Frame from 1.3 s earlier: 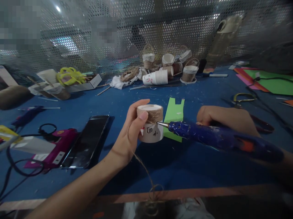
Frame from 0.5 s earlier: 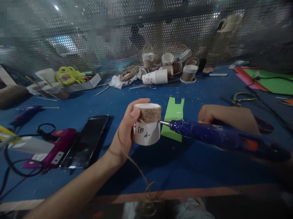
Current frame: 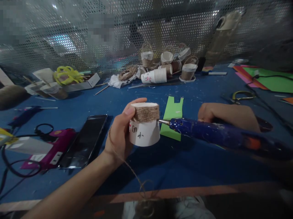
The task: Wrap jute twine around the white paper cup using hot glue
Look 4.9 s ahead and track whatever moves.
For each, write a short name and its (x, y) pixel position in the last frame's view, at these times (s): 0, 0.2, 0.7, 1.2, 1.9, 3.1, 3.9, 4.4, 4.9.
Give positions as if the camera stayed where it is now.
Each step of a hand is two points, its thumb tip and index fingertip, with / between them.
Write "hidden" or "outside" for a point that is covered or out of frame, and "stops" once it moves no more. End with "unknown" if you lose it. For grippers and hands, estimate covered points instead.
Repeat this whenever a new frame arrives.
twine-wrapped white paper cup: (145, 124) (144, 125) (145, 125) (143, 125) (141, 125) (145, 119) (153, 119) (155, 123) (159, 128)
dark blue hot glue gun: (225, 136) (226, 135) (225, 138) (225, 135) (222, 135) (194, 110) (182, 112) stops
jute twine strand: (133, 172) (131, 171) (132, 170) (131, 171) (131, 171) (133, 169) (175, 160) (187, 160) (186, 160)
left hand: (139, 104)/(146, 101) (139, 104)/(146, 103) (139, 104)/(149, 103) (133, 103)/(149, 104) (133, 103)/(150, 104) (137, 97)/(148, 98) (159, 129)/(154, 102) (170, 137)/(156, 107) (172, 143)/(159, 111)
right hand: (200, 124)/(210, 131) (199, 123)/(211, 130) (201, 125)/(212, 132) (199, 125)/(211, 131) (199, 125)/(210, 131) (191, 117)/(192, 112) (175, 157)/(158, 150) (176, 130)/(177, 143) (175, 129)/(181, 142)

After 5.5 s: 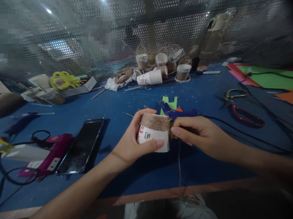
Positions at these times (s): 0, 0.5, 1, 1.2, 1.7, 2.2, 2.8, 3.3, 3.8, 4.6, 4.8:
twine-wrapped white paper cup: (154, 132) (155, 132) (155, 132) (155, 132) (154, 133) (154, 135) (156, 133) (154, 135) (154, 136) (153, 139) (154, 139)
jute twine strand: (179, 161) (180, 161) (180, 161) (180, 161) (181, 162) (182, 163) (181, 164) (179, 165) (179, 166) (175, 167) (175, 167)
left hand: (167, 146)/(155, 115) (164, 146)/(155, 115) (167, 144)/(156, 115) (169, 143)/(156, 115) (166, 143)/(155, 114) (166, 144)/(156, 113) (166, 136)/(155, 110) (162, 137)/(154, 117) (161, 139)/(156, 119) (163, 142)/(156, 125) (163, 143)/(157, 124)
right hand: (170, 130)/(179, 143) (168, 131)/(177, 142) (168, 132)/(178, 142) (168, 130)/(179, 142) (169, 129)/(174, 142) (167, 133)/(173, 143) (167, 128)/(183, 140) (167, 134)/(175, 143) (169, 135)/(177, 145) (167, 138)/(173, 146) (168, 137)/(174, 146)

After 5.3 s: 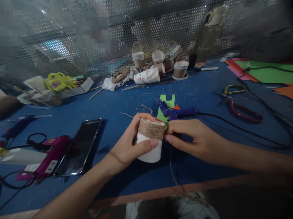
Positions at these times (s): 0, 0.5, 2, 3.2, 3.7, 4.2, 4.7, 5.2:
twine-wrapped white paper cup: (150, 139) (150, 139) (154, 130) (152, 140) (152, 141) (145, 131) (139, 122) (137, 121)
dark blue hot glue gun: (173, 112) (173, 112) (173, 112) (172, 113) (181, 100) (204, 107) (199, 138) (201, 138)
jute twine strand: (171, 167) (171, 167) (178, 169) (155, 173) (153, 173) (151, 172) (149, 171) (146, 172)
left hand: (161, 143)/(155, 123) (161, 140)/(153, 124) (164, 140)/(155, 116) (136, 108)/(160, 124) (140, 110)/(161, 125) unknown
right hand: (164, 138)/(172, 147) (164, 137)/(170, 145) (163, 146)/(164, 148) (177, 117)/(170, 111) (177, 104)/(177, 101) (182, 115)/(193, 117) (188, 137)/(194, 139) (186, 135)/(196, 136)

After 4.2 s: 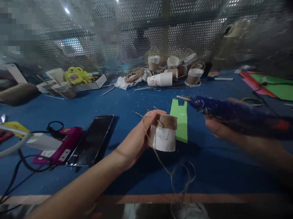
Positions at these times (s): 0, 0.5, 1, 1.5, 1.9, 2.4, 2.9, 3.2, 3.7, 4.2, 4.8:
twine-wrapped white paper cup: (163, 132) (157, 122) (156, 122) (155, 119) (156, 118) (156, 117) (155, 121) (155, 121) (154, 123) stops
dark blue hot glue gun: (236, 116) (228, 146) (229, 146) (231, 146) (230, 149) (232, 147) (232, 143) (232, 148) (234, 144) (233, 147) (233, 147)
jute twine strand: (169, 174) (166, 173) (164, 173) (165, 173) (164, 174) (165, 174) (162, 174) (161, 175) (160, 175) (159, 174) (156, 173)
right hand: (202, 121)/(213, 124) (206, 144)/(214, 147) (203, 142)/(215, 144) (207, 143)/(216, 144) (204, 145)/(216, 147) (204, 144)/(217, 145) (203, 139)/(217, 142) (204, 143)/(217, 145) (207, 141)/(219, 145) (206, 145)/(221, 147) (206, 145)/(220, 146)

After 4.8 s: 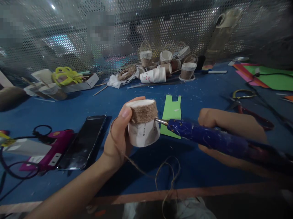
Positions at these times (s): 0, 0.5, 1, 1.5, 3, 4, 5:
twine-wrapped white paper cup: (143, 123) (144, 124) (144, 123) (144, 122) (155, 119) (159, 128) (159, 129)
dark blue hot glue gun: (222, 141) (222, 143) (223, 142) (221, 138) (180, 112) stops
jute twine strand: (145, 173) (143, 174) (142, 174) (140, 174) (181, 165) (189, 165) (188, 164)
left hand: (132, 102)/(144, 100) (134, 102)/(146, 101) (134, 103)/(143, 99) (133, 102)/(143, 100) (162, 129)/(154, 104) (173, 136)/(158, 112) (173, 138)/(159, 111)
right hand: (197, 141)/(211, 141) (196, 141)/(213, 142) (197, 142)/(211, 140) (196, 139)/(212, 139) (172, 137)/(175, 146) (172, 129)/(183, 142) (171, 128)/(183, 141)

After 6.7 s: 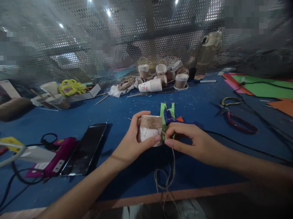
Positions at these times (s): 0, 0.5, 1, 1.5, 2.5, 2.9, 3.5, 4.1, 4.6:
twine-wrapped white paper cup: (151, 130) (141, 122) (144, 127) (152, 138) (144, 128) (142, 127) (141, 126) stops
dark blue hot glue gun: (172, 119) (172, 119) (173, 123) (175, 120) (207, 128) (202, 137) (204, 139) (204, 141) (204, 141)
jute twine strand: (174, 165) (151, 165) (141, 172) (141, 172) (138, 169) (137, 170) (136, 172) (134, 172) (132, 174)
left hand: (163, 136)/(150, 115) (152, 122)/(139, 110) (139, 113)/(153, 118) (153, 121)/(160, 127) (138, 112)/(144, 112) (135, 111)/(140, 109) (137, 116)/(137, 109) (139, 118)/(136, 109) (137, 120)/(134, 108)
right hand: (164, 143)/(169, 147) (172, 146)/(161, 147) (179, 130)/(173, 122) (180, 126)/(177, 118) (183, 131)/(188, 128) (187, 138)/(191, 135) (188, 138)/(193, 137) stops

